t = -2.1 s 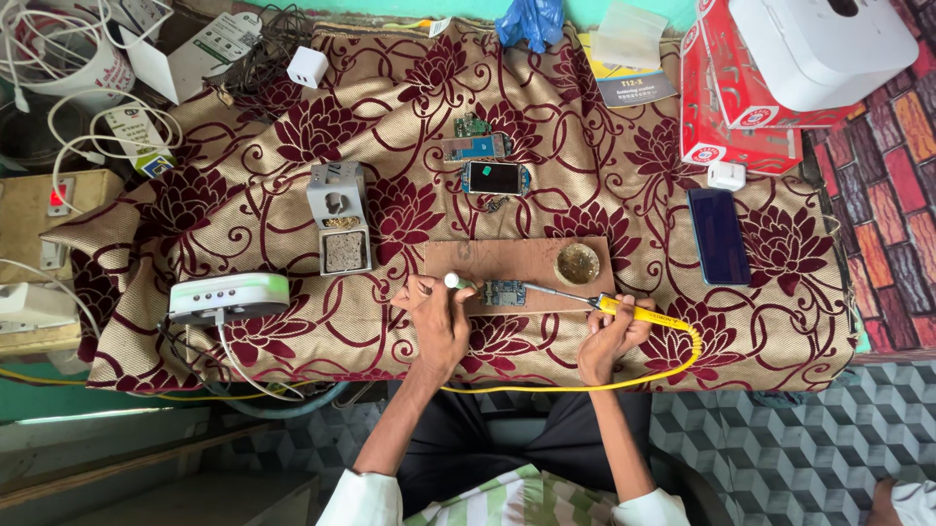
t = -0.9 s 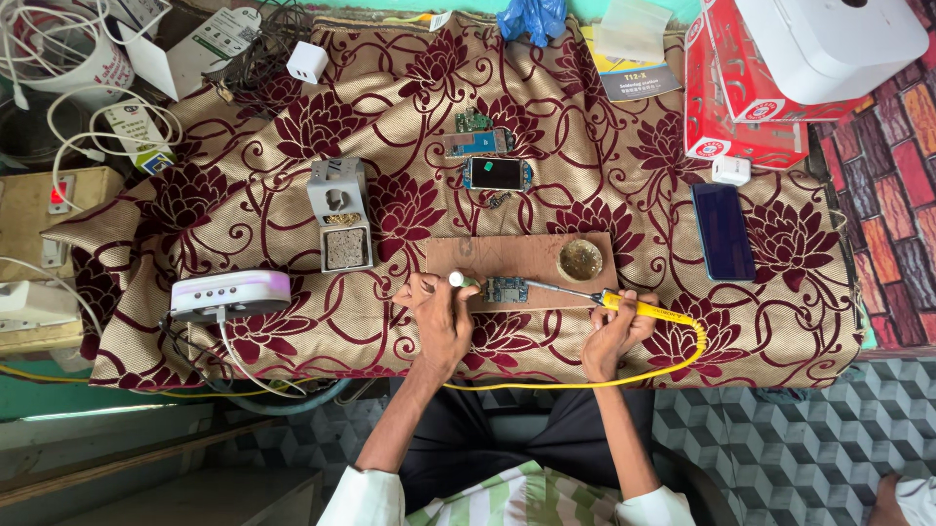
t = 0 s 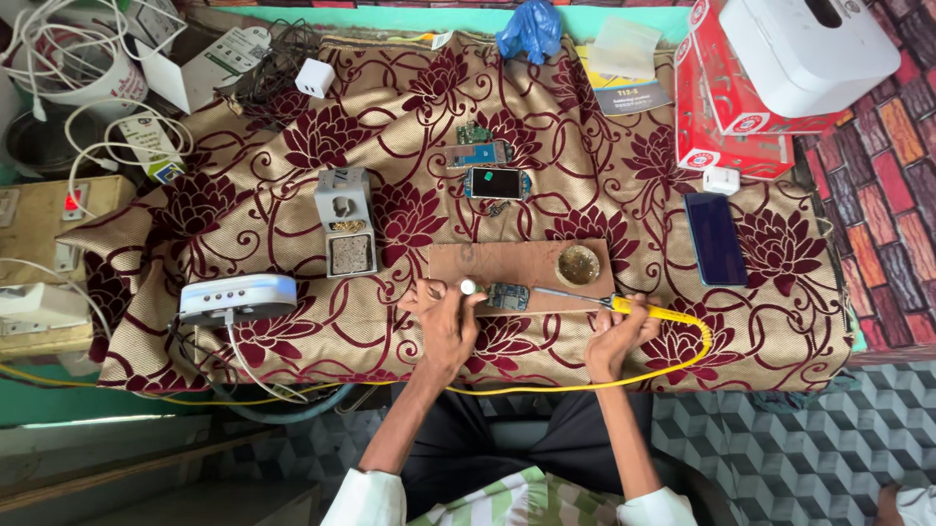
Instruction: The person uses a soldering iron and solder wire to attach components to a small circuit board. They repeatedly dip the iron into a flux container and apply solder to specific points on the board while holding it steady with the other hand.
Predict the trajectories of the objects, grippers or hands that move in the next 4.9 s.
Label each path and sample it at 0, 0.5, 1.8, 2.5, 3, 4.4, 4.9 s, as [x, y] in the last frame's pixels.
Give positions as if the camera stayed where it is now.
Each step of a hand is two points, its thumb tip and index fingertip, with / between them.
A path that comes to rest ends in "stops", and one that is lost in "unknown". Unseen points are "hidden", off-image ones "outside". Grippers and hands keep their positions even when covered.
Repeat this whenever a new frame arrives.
yellow soldering iron: [620, 304] [607, 300] [598, 313] [615, 298] [609, 299] stops
small circuit board: [507, 297] [507, 294] [519, 293] [525, 282] [525, 282] [517, 289] [513, 286]
right hand: [638, 300]/[641, 300] [622, 289]/[617, 302] [617, 303]/[619, 313] [635, 298]/[629, 306] [626, 293]/[620, 302] [616, 286]/[611, 300] [620, 285]/[616, 302]

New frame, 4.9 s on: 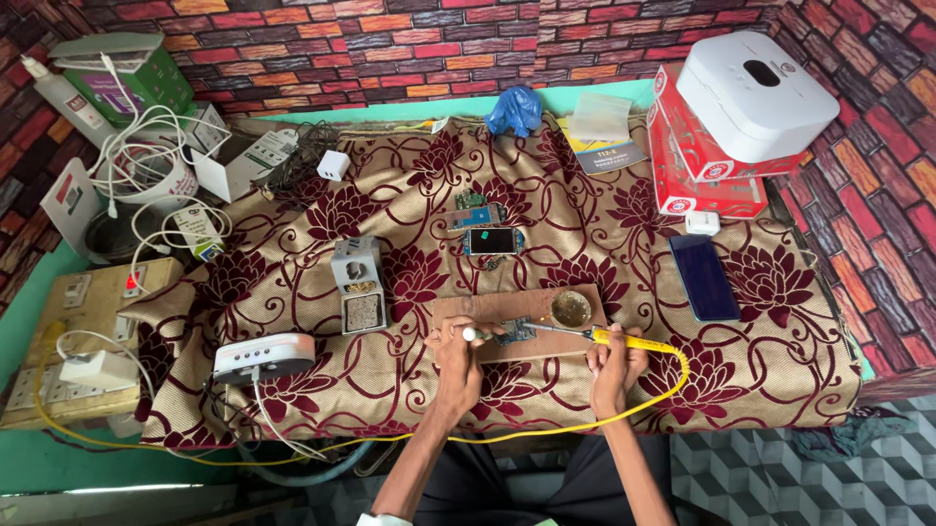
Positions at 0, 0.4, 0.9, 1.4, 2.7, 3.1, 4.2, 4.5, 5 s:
yellow soldering iron: [603, 336] [620, 339] [610, 346] [603, 344] [547, 389] [589, 400] [599, 366] [591, 355] [634, 356]
white-capped solder wire tube: [469, 336] [468, 328] [473, 337] [474, 337] [487, 342] [481, 342] [489, 347] [490, 344] [476, 333]
left hand: [469, 337]/[487, 331] [465, 351]/[478, 332] [470, 344]/[487, 336] [473, 348]/[483, 337] stops
right hand: [615, 327]/[614, 343] [639, 332]/[631, 340] [628, 336]/[623, 346] [617, 332]/[616, 348] [549, 408]/[544, 388] [585, 417]/[597, 394] [585, 375]/[602, 358] [577, 363]/[592, 345] [634, 362]/[646, 346]

